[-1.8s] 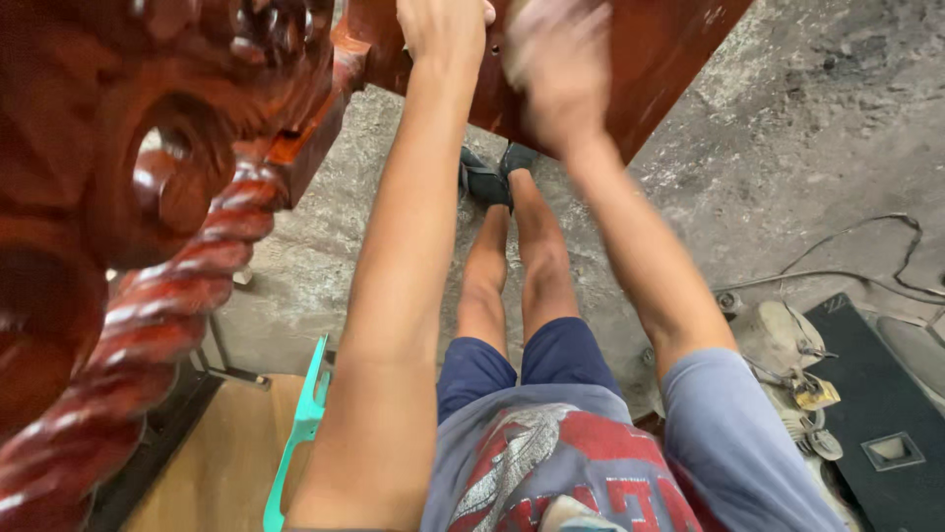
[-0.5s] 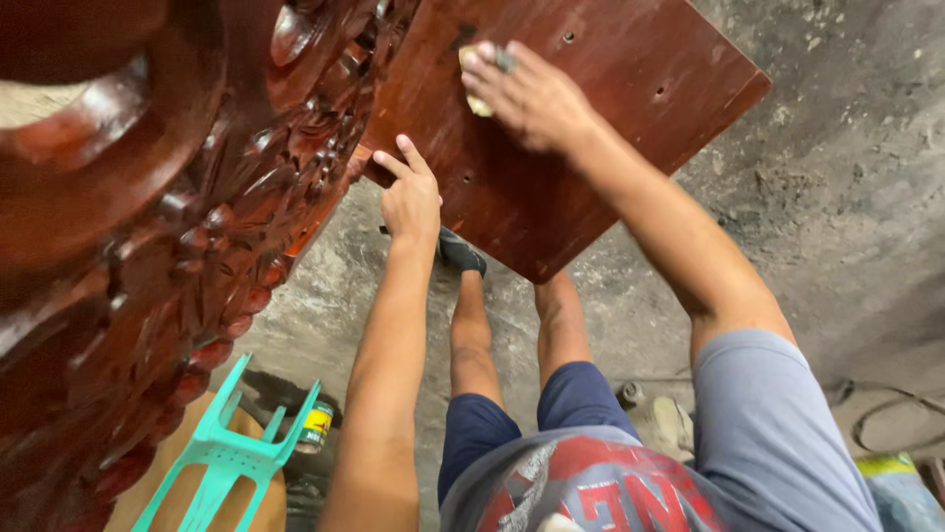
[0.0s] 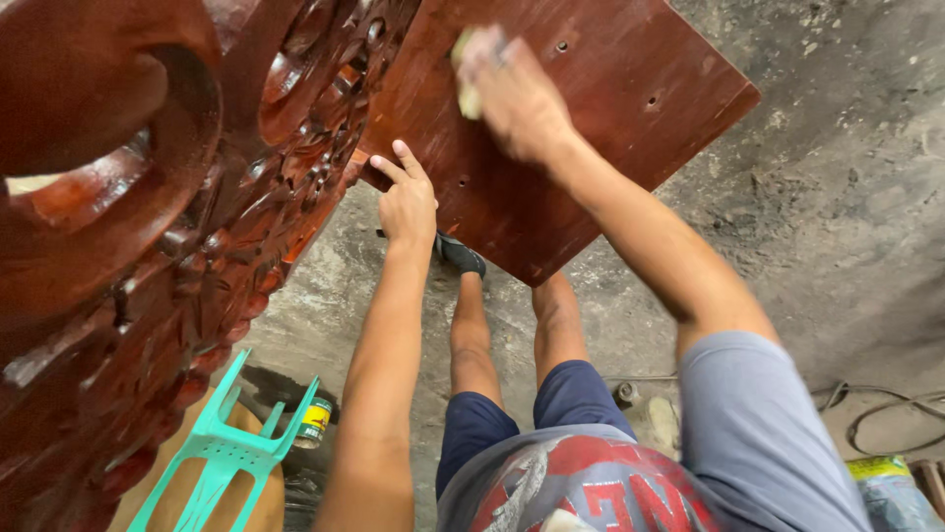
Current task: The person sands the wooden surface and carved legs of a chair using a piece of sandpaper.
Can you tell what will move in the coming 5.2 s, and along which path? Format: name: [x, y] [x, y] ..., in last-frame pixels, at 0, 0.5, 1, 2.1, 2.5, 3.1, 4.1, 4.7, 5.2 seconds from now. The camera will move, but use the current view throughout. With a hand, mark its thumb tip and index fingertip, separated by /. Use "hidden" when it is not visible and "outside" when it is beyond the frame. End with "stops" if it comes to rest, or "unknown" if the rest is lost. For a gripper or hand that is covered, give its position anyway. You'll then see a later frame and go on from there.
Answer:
folded yellowish sandpaper: [470, 77] [451, 14] [455, 49] [441, 88] hidden hidden [498, 112] [573, 91] [601, 56]
left hand: [432, 196]/[393, 141] [413, 170]/[389, 127] [417, 179]/[379, 118] [436, 184]/[383, 103] [441, 189]/[387, 112] [447, 192]/[399, 119] [449, 195]/[395, 124] [453, 185]/[397, 108] [455, 174]/[405, 97]
right hand: [508, 71]/[489, 45] [440, 65]/[416, 29] [449, 89]/[442, 53] [462, 67]/[449, 30] [468, 52]/[454, 23] [449, 61]/[445, 21] [510, 113]/[505, 97] [580, 100]/[578, 64] [604, 65]/[616, 29]

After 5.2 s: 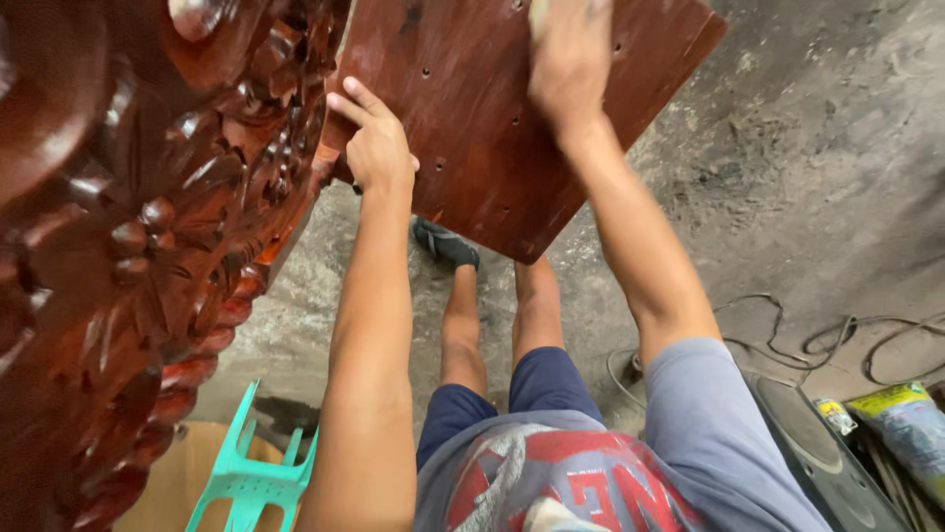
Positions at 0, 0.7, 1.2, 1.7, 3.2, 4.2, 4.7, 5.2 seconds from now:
folded yellowish sandpaper: [540, 18] hidden hidden [466, 212] [539, 205] [368, 180] [290, 168] [302, 177]
left hand: [409, 159]/[342, 81] [389, 151]/[335, 75] [370, 99]/[344, 75] [421, 231]/[414, 217] [487, 144]/[450, 133] [369, 271]/[371, 263] [366, 225]/[328, 224] [350, 218]/[317, 217]
right hand: [544, 29]/outside [544, 64]/[539, 20] [515, 125]/[499, 92] [494, 217]/[486, 191] [578, 206]/[532, 181] [295, 221]/[276, 197] [325, 193]/[300, 181] [300, 178]/[275, 175]

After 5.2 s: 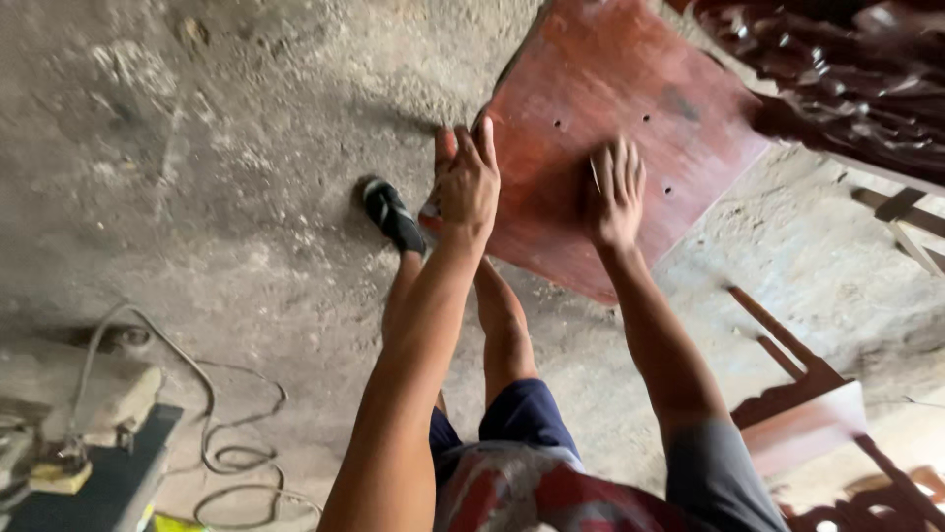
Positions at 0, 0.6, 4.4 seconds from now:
right hand: [578, 148]/[590, 118] [576, 73]/[578, 27] [631, 74]/[636, 24]

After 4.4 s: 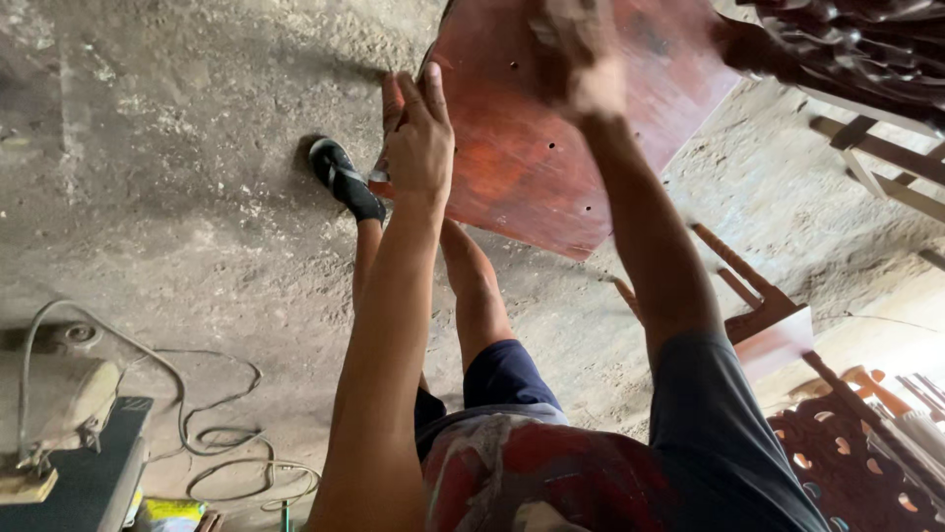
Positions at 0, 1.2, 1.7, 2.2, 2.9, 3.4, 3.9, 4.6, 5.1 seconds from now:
left hand: [418, 117]/[426, 66] [409, 117]/[417, 62] [413, 113]/[416, 59] [437, 140]/[412, 86] [449, 149]/[422, 126] [419, 177]/[403, 148] [367, 152]/[363, 129] [417, 138]/[391, 87] [386, 129]/[421, 75]
right hand: [572, 23]/outside [485, 105]/[487, 68] [459, 75]/[467, 35] [530, 55]/[531, 20] [532, 41]/outside unknown

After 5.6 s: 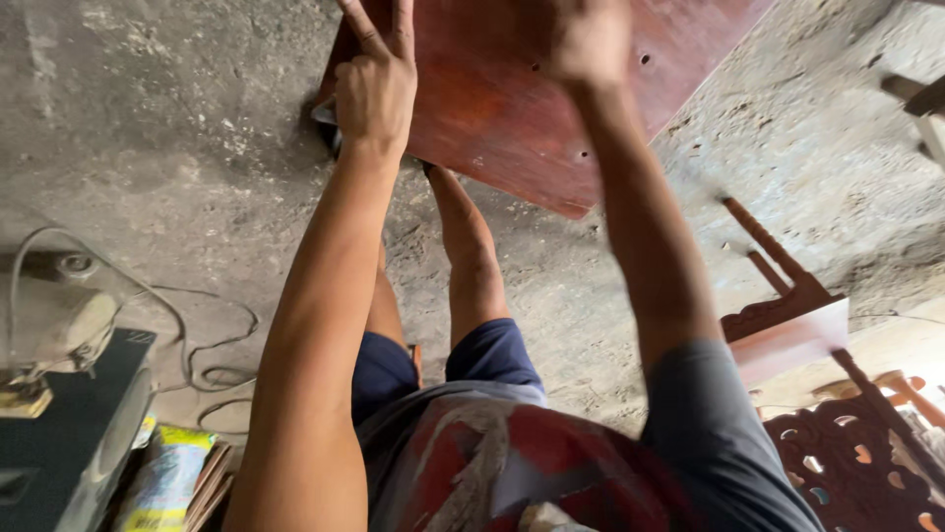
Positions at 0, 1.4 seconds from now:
left hand: [369, 56]/outside [398, 32]/outside

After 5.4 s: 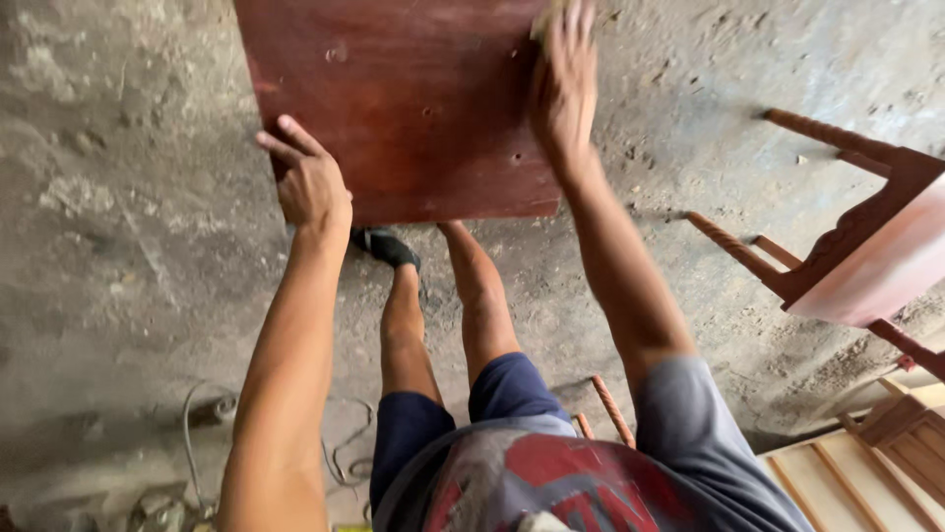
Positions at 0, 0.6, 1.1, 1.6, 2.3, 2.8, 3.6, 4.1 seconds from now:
folded yellowish sandpaper: [545, 25] [559, 32] [551, 131] [548, 101] [543, 51] [588, 46] [668, 37] [777, 41]
left hand: [309, 150]/[277, 102] [388, 91]/[431, 21] [389, 86]/[428, 18] [382, 90]/[424, 21] [403, 122]/[437, 27] [413, 99]/outside [401, 42]/outside [397, 57]/outside
right hand: [558, 60]/[564, 28] [559, 55]/[561, 33] [534, 139]/[536, 106] unknown

